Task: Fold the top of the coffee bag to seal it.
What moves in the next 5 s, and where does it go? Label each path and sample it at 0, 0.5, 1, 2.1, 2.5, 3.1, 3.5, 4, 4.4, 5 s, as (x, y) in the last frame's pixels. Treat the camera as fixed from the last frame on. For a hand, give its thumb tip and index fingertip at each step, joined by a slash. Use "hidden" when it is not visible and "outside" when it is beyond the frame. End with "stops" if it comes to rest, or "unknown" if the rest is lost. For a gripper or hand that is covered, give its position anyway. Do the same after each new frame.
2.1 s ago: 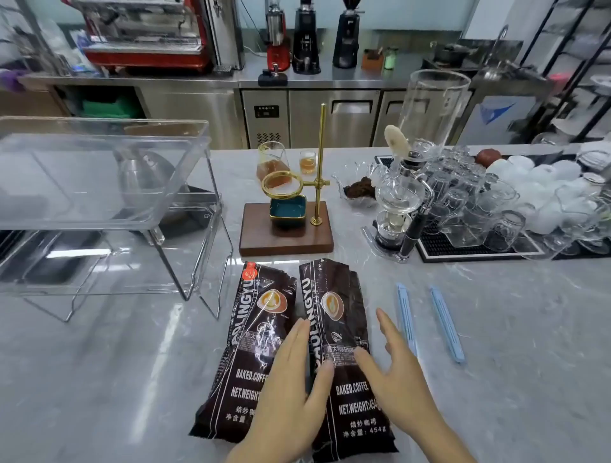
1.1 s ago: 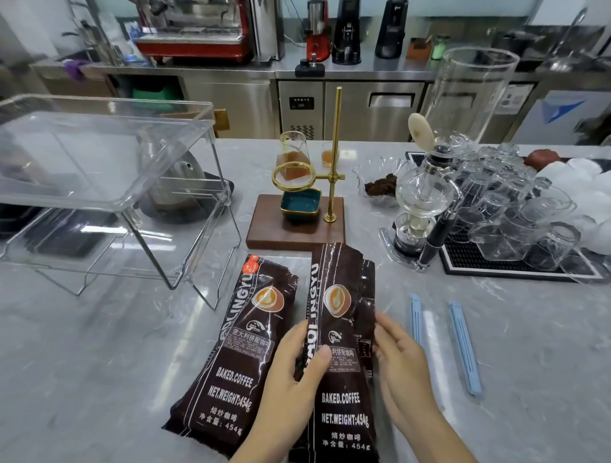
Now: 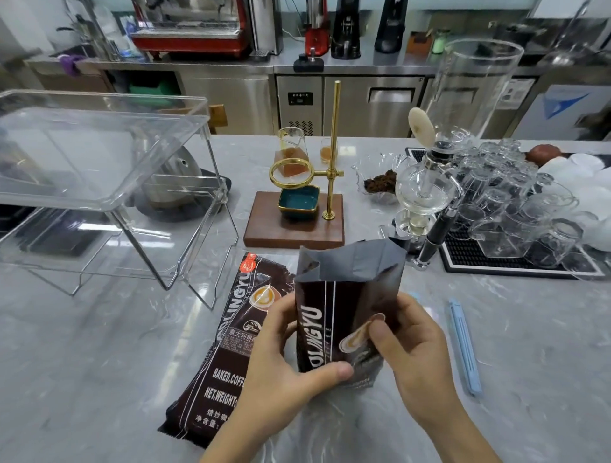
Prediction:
dark brown coffee bag: (344, 329) (348, 353) (362, 368) (358, 360) (359, 366) (355, 367) (358, 374) (357, 368) (357, 365) (352, 375)
left hand: (351, 365)/(310, 290) (341, 367)/(335, 337) (343, 360)/(339, 335) (324, 326)/(335, 322) (332, 344)/(349, 331) (314, 366)/(349, 362) (332, 338)/(326, 345) (332, 318)/(341, 298) (330, 313)/(341, 296) (295, 312)/(329, 304)
right hand: (371, 320)/(367, 302) (363, 352)/(360, 332) (375, 351)/(370, 333) (361, 339)/(361, 320) (369, 347)/(360, 354) (354, 360)/(360, 371) (361, 347)/(371, 353) (383, 328)/(380, 303) (389, 320)/(381, 303) (405, 320)/(379, 310)

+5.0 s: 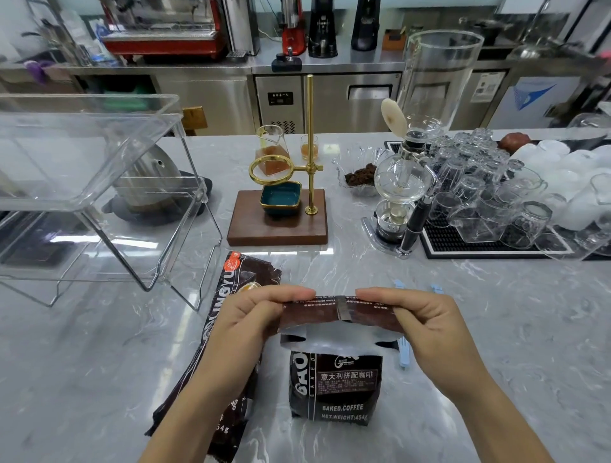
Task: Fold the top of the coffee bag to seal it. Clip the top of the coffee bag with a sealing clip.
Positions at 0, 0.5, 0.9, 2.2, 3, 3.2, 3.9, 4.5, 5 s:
light blue sealing clip: (404, 348) (404, 348) (404, 348) (404, 348) (404, 348) (404, 348) (404, 348) (404, 348) (403, 318)
light blue sealing clip: (437, 289) (437, 289) (437, 289) (437, 289) (437, 289) (437, 289) (437, 289) (437, 289) (451, 326)
left hand: (278, 304)/(311, 292) (327, 323)/(312, 298) (337, 319)/(331, 308) (344, 335)/(335, 324) (342, 329)/(334, 329) (334, 329)/(330, 326) (331, 329)/(331, 332) (329, 338)/(331, 337) (326, 343)/(329, 336)
right hand: (387, 305)/(360, 295) (360, 322)/(358, 298) (340, 323)/(340, 310) (346, 332)/(362, 323) (348, 329)/(346, 330) (359, 325)/(346, 327) (359, 324)/(342, 332) (390, 325)/(401, 307) (400, 321)/(398, 318)

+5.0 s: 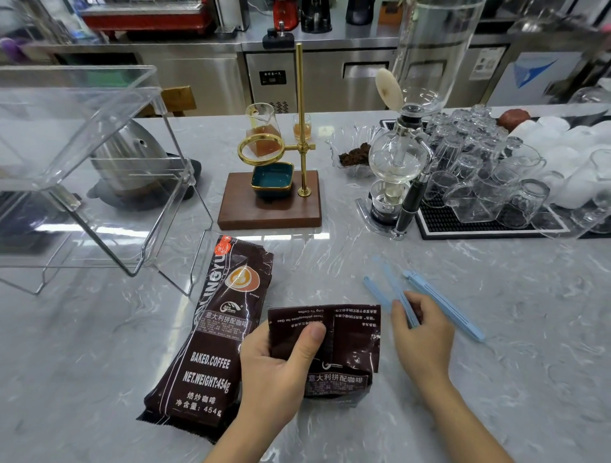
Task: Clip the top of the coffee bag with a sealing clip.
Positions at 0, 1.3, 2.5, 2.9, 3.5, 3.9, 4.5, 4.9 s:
light blue sealing clip: (396, 298) (417, 299) (386, 313) (400, 322) (320, 329) (312, 342) (301, 356) (313, 345)
left hand: (317, 325)/(320, 319) (318, 323)/(320, 320) (313, 321)/(313, 304) (312, 308)/(308, 302) (322, 320)/(325, 310) (328, 329)/(326, 313) (331, 330)/(334, 316) (331, 332)/(333, 315)
right hand: (394, 302)/(392, 299) (442, 278)/(430, 269) (426, 311)/(403, 289) (407, 317)/(386, 286) (349, 319)/(341, 290) (344, 324)/(345, 275) (336, 329)/(342, 278) (346, 323)/(355, 280)

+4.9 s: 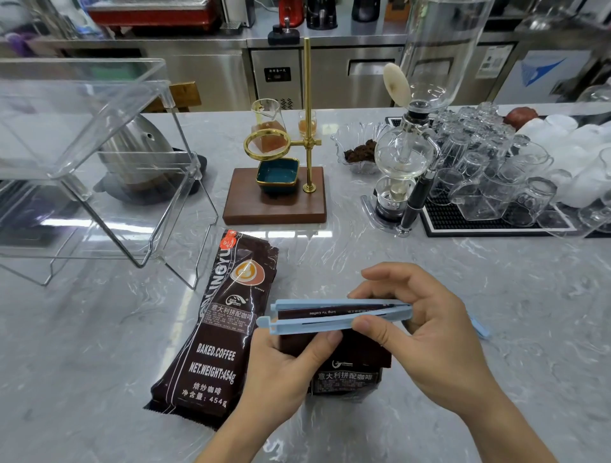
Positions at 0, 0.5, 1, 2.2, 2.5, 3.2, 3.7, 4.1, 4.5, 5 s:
dark brown coffee bag: (344, 353) (344, 356) (344, 357) (330, 352) (331, 353) (332, 355) (338, 356) (339, 357) (340, 356) (337, 343)
light blue sealing clip: (336, 317) (334, 322) (334, 322) (334, 317) (338, 315) (337, 320) (339, 317) (337, 318) (337, 317) (333, 305)
left hand: (337, 325)/(339, 307) (334, 327)/(337, 308) (334, 326)/(339, 310) (294, 307)/(300, 296) (288, 309)/(303, 294) (295, 319)/(305, 307) (319, 315)/(311, 300) (337, 337)/(312, 315) (334, 330)/(314, 312) (323, 334)/(316, 307)
right hand: (352, 316)/(362, 273) (348, 320)/(360, 274) (350, 323)/(362, 282) (351, 320)/(377, 300) (354, 320)/(383, 302) (356, 326)/(381, 307) (354, 326)/(352, 298) (347, 323)/(352, 304) (350, 320)/(354, 302) (338, 353)/(343, 315)

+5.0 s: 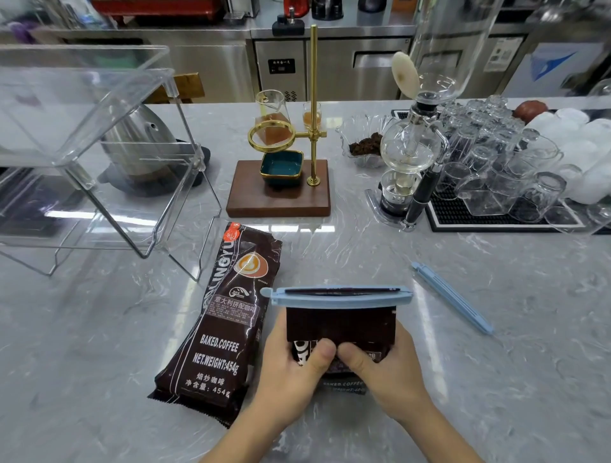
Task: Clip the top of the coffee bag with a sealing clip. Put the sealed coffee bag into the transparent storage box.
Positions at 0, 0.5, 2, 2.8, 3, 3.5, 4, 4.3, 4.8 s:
dark brown coffee bag: (341, 336) (335, 310) (337, 305) (333, 317) (318, 322) (234, 337) (111, 363) (39, 345) (5, 274)
light blue sealing clip: (338, 298) (335, 251) (331, 236) (327, 225) (309, 223) (218, 227) (100, 246) (24, 232) (10, 185)
left hand: (327, 326)/(320, 300) (325, 306)/(315, 306) (352, 340)/(329, 298) (306, 298)/(317, 304) (283, 302)/(299, 307) (167, 336)/(207, 324) (7, 377)/(86, 354) outside/(3, 334) outside
right hand: (343, 346)/(347, 308) (334, 316)/(343, 302) (338, 355)/(344, 296) (349, 307)/(333, 301) (336, 307)/(320, 308) (229, 328)/(231, 324) (90, 374)/(104, 350) (12, 385)/(42, 325) outside

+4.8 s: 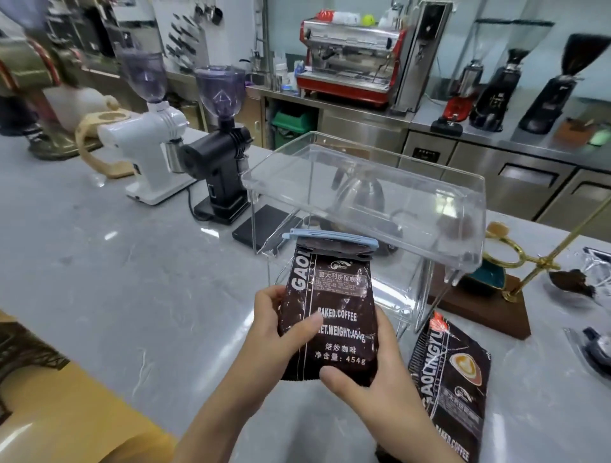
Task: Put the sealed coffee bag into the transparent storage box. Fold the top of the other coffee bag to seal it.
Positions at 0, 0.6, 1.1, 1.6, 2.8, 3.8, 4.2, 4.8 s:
dark brown coffee bag: (330, 307) (329, 245) (330, 233) (327, 231) (319, 235) stops
dark brown coffee bag with orange sticker: (451, 387) (451, 387) (451, 387) (451, 387) (451, 387) (465, 420) (472, 426) (470, 428)
light blue sealing clip: (332, 237) (348, 207) (351, 204) (346, 202) (339, 207) stops
left hand: (319, 321)/(297, 294) (326, 274)/(312, 208) (312, 256)/(322, 216) (311, 255)/(324, 215) (404, 423)/(417, 420) (427, 402)/(435, 410) (452, 388)/(439, 412) (437, 387)/(432, 409)
right hand: (320, 378)/(352, 301) (325, 265)/(337, 240) (320, 255)/(318, 240) (319, 255)/(317, 236) outside/(470, 445) (490, 433)/(487, 418) (486, 421)/(485, 429) (481, 421)/(484, 426)

